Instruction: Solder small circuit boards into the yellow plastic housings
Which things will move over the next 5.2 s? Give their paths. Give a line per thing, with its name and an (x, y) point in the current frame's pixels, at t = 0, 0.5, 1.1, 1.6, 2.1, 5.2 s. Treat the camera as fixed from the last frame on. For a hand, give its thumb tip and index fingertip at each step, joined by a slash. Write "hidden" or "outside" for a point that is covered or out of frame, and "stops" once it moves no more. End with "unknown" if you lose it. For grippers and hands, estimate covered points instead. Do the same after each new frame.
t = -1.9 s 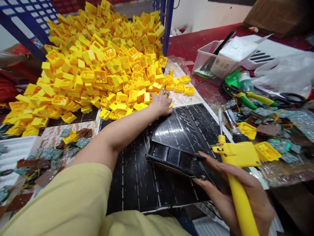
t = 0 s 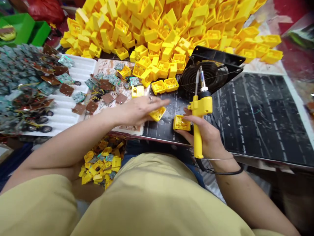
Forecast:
yellow soldering gun: (200, 108) (188, 106) (184, 110) (189, 109) (196, 105) (191, 131)
yellow plastic housing: (182, 123) (177, 123) (181, 130) (181, 128) (183, 126) hidden
yellow plastic housing: (158, 113) (166, 122) stops
yellow plastic housing: (138, 91) (139, 93) (148, 118) (150, 119) (150, 119) (155, 123)
left hand: (152, 114)/(168, 104) (140, 101)/(142, 87) (152, 115)/(146, 106) (128, 71)/(126, 69) (114, 10)/(116, 18) (146, 117)/(148, 119)
right hand: (178, 130)/(183, 118) (165, 131)/(171, 115) (169, 134)/(170, 119) (171, 133)/(175, 117) (173, 131)/(181, 114) (193, 142)/(200, 135)

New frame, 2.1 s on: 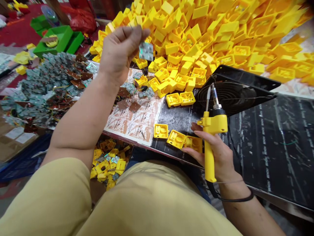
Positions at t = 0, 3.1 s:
yellow soldering gun: (213, 126) (204, 156)
left hand: (140, 31)/(141, 37) (157, 128)/(158, 130)
right hand: (183, 148)/(194, 133) (205, 168)/(214, 164)

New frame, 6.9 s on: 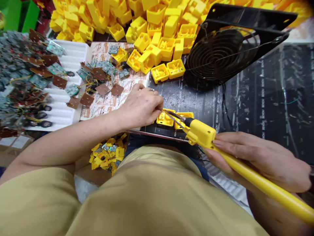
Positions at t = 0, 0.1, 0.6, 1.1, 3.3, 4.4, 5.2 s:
yellow soldering gun: (202, 134) (201, 135) (211, 135) hidden (223, 129) (216, 108) (192, 106)
yellow plastic housing: (184, 121) (184, 121) (184, 121) (184, 121) (184, 121) (184, 121) (174, 120)
yellow plastic housing: (166, 118) (166, 118) (165, 118) (166, 118) (166, 119) (168, 123) (154, 113)
left hand: (157, 109)/(157, 112) (157, 109)/(157, 112) (159, 108)/(157, 113) (157, 113)/(155, 116) (156, 114)/(154, 118) (165, 126)/(178, 116) outside
right hand: (206, 149)/(205, 147) (205, 149)/(204, 147) (221, 152)/(220, 146) unknown

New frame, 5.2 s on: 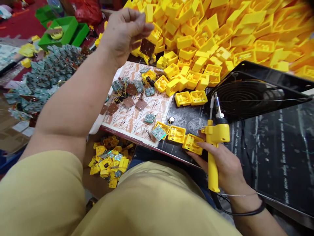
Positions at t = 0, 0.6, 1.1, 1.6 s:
yellow soldering gun: (215, 135) (225, 133) (232, 156) (242, 184)
small wired circuit board: (147, 47) (166, 126) hidden hidden
left hand: (151, 21)/(146, 27) (193, 122)/(187, 122) (183, 135)/(181, 137) (183, 138)/(179, 140)
right hand: (191, 151)/(196, 144) (192, 153)/(204, 143) unknown

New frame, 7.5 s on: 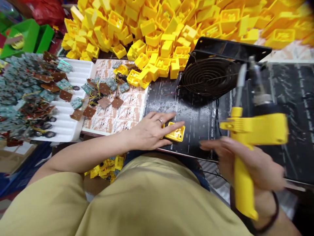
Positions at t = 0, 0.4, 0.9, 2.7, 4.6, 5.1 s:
yellow soldering gun: hidden (189, 122) (197, 123) (192, 116) (216, 151) hidden
yellow plastic housing: (175, 132) (173, 130) (180, 134) (183, 136) (189, 136) (189, 136)
yellow plastic housing: hidden (153, 128) (164, 134) stops
yellow plastic housing: hidden hidden hidden (145, 133) (145, 133) (151, 135)
small wired circuit board: hidden hidden hidden (107, 59) (129, 130) (138, 128)
left hand: (169, 141)/(179, 120) (151, 136)/(158, 116) (150, 85)/(148, 70) (101, 55)/(111, 53) (139, 131)/(142, 132) (145, 128)/(145, 129)

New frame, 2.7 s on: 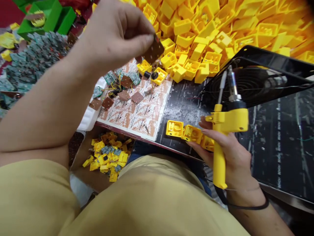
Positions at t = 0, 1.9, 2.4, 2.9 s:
yellow soldering gun: (227, 123) (257, 162) hidden hidden
yellow plastic housing: (209, 142) (215, 143) stops
yellow plastic housing: (175, 128) (175, 128) (180, 136) (180, 136)
small wired circuit board: (154, 50) (149, 127) (159, 127) (161, 127)
left hand: (153, 44)/(157, 44) (162, 130)/(162, 131) (167, 128)/(165, 129) (169, 127)/(166, 128)
right hand: (191, 144)/(200, 131) (281, 168)/(281, 149) unknown

